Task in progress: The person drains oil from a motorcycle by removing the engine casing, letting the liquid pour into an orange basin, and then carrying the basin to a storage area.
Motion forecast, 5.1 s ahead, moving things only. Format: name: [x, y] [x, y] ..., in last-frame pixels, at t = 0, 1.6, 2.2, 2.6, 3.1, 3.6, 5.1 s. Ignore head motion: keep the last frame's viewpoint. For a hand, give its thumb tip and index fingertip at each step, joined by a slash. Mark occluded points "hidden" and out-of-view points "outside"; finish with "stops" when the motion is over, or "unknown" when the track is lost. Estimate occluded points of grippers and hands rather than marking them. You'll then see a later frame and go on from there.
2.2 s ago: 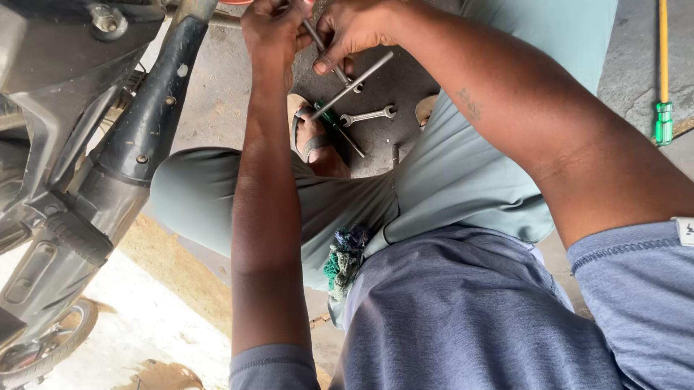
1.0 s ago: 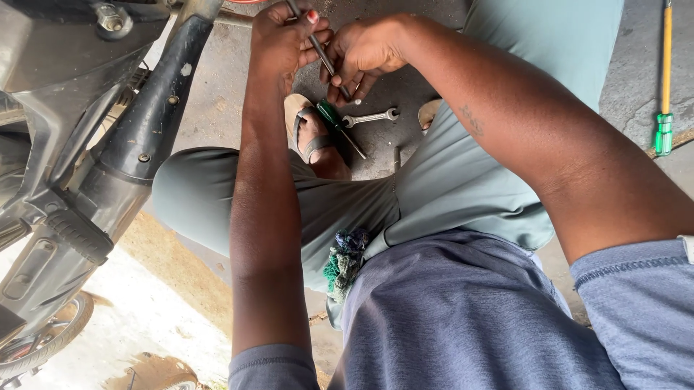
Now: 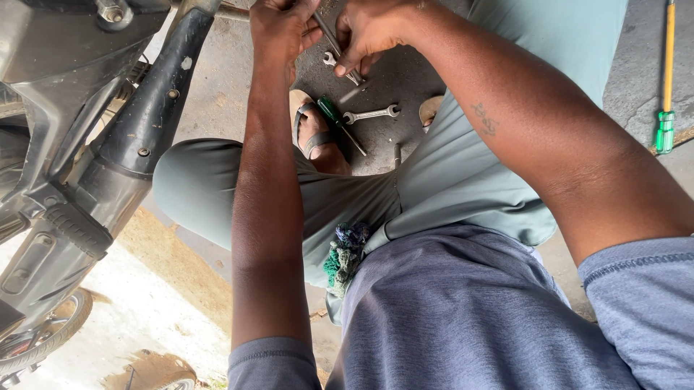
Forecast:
T-handle socket wrench: [329, 35] [299, 55] [255, 84] [243, 78] outside outside outside
left hand: outside [298, 26]/[312, 32] [257, 66]/[265, 64] [245, 57]/[253, 57] outside outside outside

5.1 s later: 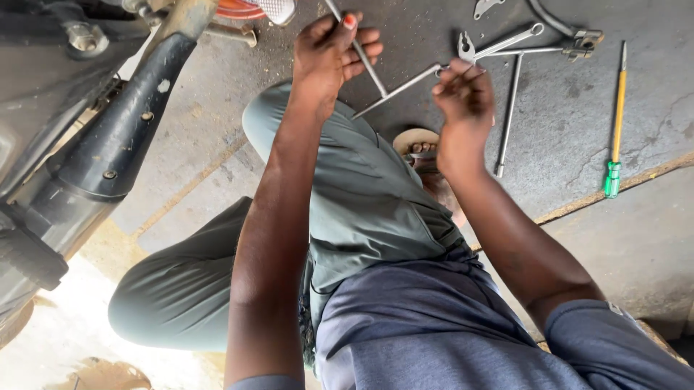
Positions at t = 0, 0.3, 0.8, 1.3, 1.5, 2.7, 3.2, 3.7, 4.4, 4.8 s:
T-handle socket wrench: [349, 35] [345, 29] [358, 20] [338, 43] [338, 33] [342, 31] [339, 48] [341, 64] [387, 26] outside
left hand: [349, 20]/[359, 21] [341, 12]/[357, 12] [347, 9]/[365, 2] [342, 14]/[346, 17] [326, 5]/outside [329, 10]/[332, 1] [329, 23]/[342, 12] [337, 50]/[349, 41] [389, 13]/outside outside
right hand: [427, 93]/[442, 62] [370, 194]/[369, 188] [370, 127]/[378, 111] [391, 25]/[377, 27] [367, 79]/[351, 81] [378, 100]/[366, 94] unknown

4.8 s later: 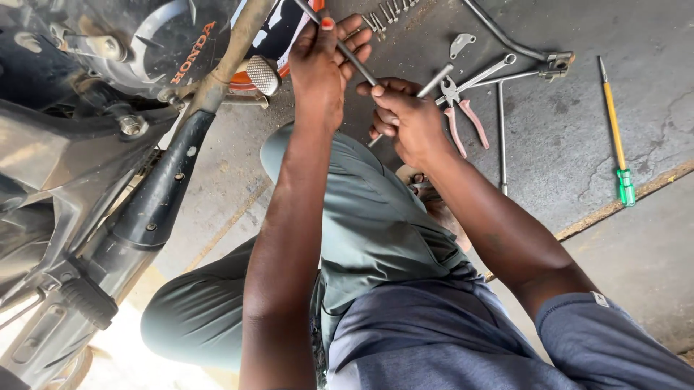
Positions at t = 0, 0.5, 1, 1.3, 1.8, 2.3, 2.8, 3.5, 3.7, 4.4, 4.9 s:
T-handle socket wrench: [338, 43] [338, 29] [328, 43] [331, 41] [334, 38] [320, 41] [326, 35] [309, 41] [317, 39] [311, 42] [310, 55]
left hand: [326, 20]/[341, 15] [326, 8]/[340, 7] [351, 46]/[356, 56] [346, 42]/[355, 48] [346, 38]/[360, 40] [347, 41]/[361, 38] [345, 29]/[360, 31] [323, 42]/[328, 29] [335, 26]/[331, 30] [323, 24]/[309, 16] [313, 51]/[327, 37]
right hand: [378, 88]/[363, 92] [385, 66]/[363, 74] [395, 134]/[408, 107] [377, 178]/[373, 163] [353, 183]/[351, 171] [399, 109]/[374, 121] [391, 139]/[382, 138] [373, 91]/[343, 91] [366, 98]/[349, 89] [359, 106]/[344, 104] outside/[329, 18]

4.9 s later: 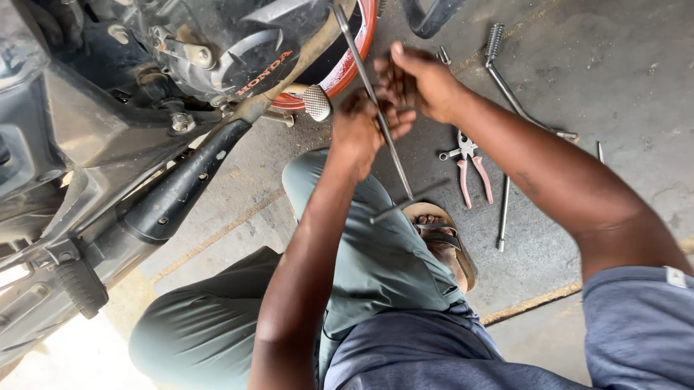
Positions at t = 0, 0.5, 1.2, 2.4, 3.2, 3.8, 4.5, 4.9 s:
T-handle socket wrench: [374, 103] [255, 165] [213, 212] [235, 207] [497, 167] [515, 180] stops
green and blue rag: hidden hidden hidden hidden outside outside [352, 134] [349, 111]
orange basin: [327, 56] [327, 56] [327, 56] [327, 56] [327, 56] [327, 56] [327, 56] [315, 75]
left hand: [370, 97]/[383, 88] [292, 195]/[290, 165] [242, 227]/[234, 202] [260, 217]/[255, 200] [290, 326]/[285, 294] outside [260, 249]/[243, 214] [252, 247]/[238, 209]
right hand: [396, 49]/[384, 72] [348, 5]/[341, 18] [394, 102]/[399, 98] [404, 119]/[407, 113] [492, 176]/[499, 175] [504, 175]/[512, 165] [355, 116]/[350, 123] [347, 89]/[345, 90]

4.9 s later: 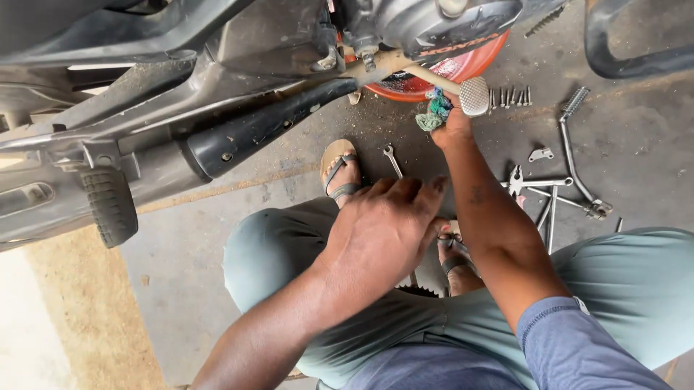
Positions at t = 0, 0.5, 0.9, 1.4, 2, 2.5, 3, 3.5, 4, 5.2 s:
green and blue rag: [434, 110] [478, 138] [555, 45] [526, 36] [524, 42] [505, 40] [506, 37] [494, 50] [509, 46] hidden
orange basin: [436, 63] [437, 85] stops
Honda engine cover: [445, 24] [445, 24] [445, 24] [451, 5] [452, 15] [442, 18] [444, 6] [440, 6] [446, 16] [431, 42]
left hand: [440, 229]/[439, 183] [474, 199]/[461, 152] [412, 95]/[359, 59] [388, 76]/[336, 33] [381, 70]/[327, 9] [374, 67]/[325, 15] [368, 62]/[321, 20] [374, 66]/[331, 18] [374, 67]/[325, 5] [370, 58]/[350, 41]
right hand: [447, 89]/[444, 89] [483, 122]/[490, 118] outside outside outside outside outside outside outside unknown

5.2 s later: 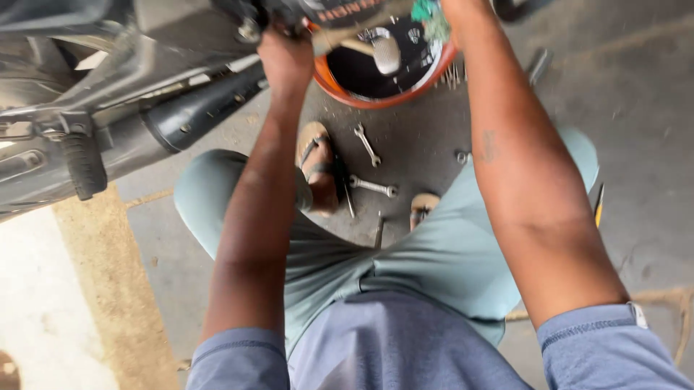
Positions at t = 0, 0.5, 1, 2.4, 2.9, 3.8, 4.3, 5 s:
green and blue rag: hidden hidden [417, 35] [389, 7] [388, 6] [388, 0] [394, 1] [402, 4]
Honda engine cover: [352, 9] hidden hidden outside outside outside outside outside

